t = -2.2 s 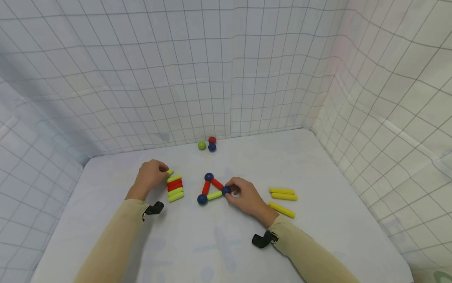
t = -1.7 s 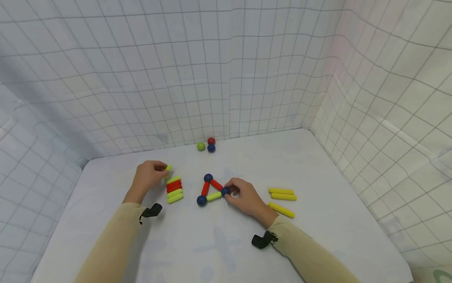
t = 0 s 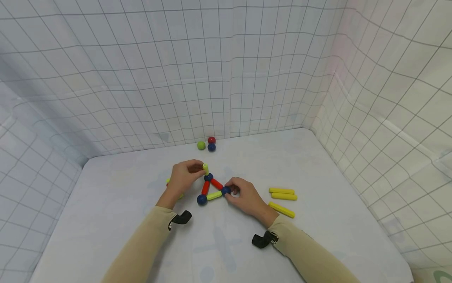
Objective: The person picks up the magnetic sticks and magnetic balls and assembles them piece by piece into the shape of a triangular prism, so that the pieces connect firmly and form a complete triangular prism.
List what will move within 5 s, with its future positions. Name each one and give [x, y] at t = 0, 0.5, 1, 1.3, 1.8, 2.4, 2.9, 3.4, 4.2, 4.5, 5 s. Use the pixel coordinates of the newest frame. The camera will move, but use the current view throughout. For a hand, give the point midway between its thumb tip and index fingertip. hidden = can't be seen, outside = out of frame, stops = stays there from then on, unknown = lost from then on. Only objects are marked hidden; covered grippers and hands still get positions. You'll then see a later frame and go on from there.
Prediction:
short lime-green magnetic stick: [168, 181] [168, 181] [168, 181] [168, 181] [168, 181] [168, 181] [174, 178] [174, 176] [174, 170] [178, 168] [186, 169]
left hand: [199, 169] [199, 169] [196, 169] [188, 166] [176, 165] [167, 171] [166, 175] [167, 175] [168, 170] [172, 167] [179, 167]

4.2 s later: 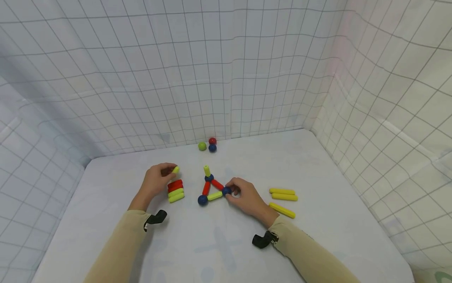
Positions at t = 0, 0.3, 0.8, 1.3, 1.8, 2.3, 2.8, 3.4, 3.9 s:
short lime-green magnetic stick: [175, 171] [179, 168] [187, 169] [194, 172] [208, 179] [218, 180] [221, 182] [223, 184] [225, 184]
left hand: [169, 170] [173, 167] [180, 167] [188, 171] [201, 177] [210, 178] [214, 181] [217, 182] [218, 183]

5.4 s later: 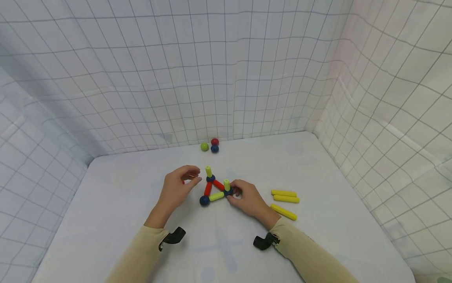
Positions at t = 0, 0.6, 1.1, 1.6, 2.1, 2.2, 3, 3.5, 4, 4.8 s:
short lime-green magnetic stick: [178, 198] [178, 198] [178, 198] [179, 197] [180, 201] [181, 202] [191, 190] [200, 191] stops
left hand: [193, 174] [170, 177] [170, 190] [173, 197] [174, 202] [175, 204] [185, 190] [193, 191] stops

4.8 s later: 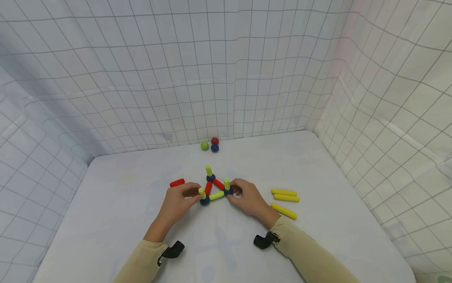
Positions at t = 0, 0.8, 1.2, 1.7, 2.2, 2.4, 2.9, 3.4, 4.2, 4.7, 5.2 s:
dark blue magnetic ball: [215, 148] [215, 148] [215, 148] [215, 148] [215, 148] [214, 149] [216, 150] [219, 151] [221, 147] [217, 150] [210, 161]
right hand: [221, 191] [222, 193] [223, 167] [212, 143] [207, 146] [206, 147] [209, 150] [212, 151] [214, 149] [210, 152] [204, 163]

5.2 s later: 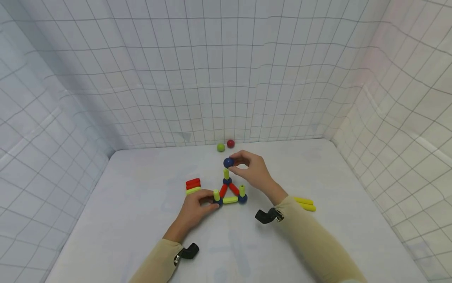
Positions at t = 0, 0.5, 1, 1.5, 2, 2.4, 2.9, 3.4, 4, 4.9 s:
dark blue magnetic ball: [228, 163] [222, 175] [216, 185] [215, 188] stops
right hand: [222, 164] [216, 177] [210, 187] [209, 189] [209, 190] [208, 190] [213, 179] [222, 153] [223, 144] [219, 142]

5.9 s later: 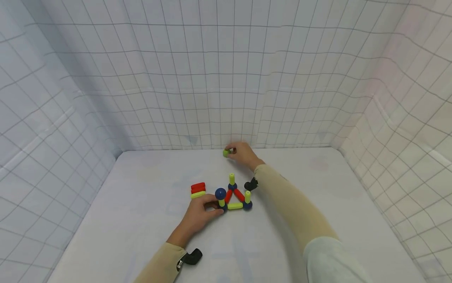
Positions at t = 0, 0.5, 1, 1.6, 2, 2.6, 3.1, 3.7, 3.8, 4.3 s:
green magnetic ball: [227, 153] [227, 156] [228, 155] [235, 152] [236, 157] [232, 168] [231, 172] stops
right hand: [219, 153] [219, 155] [220, 154] [227, 152] [230, 157] [225, 168] [225, 172] [226, 171] [227, 169] [235, 151]

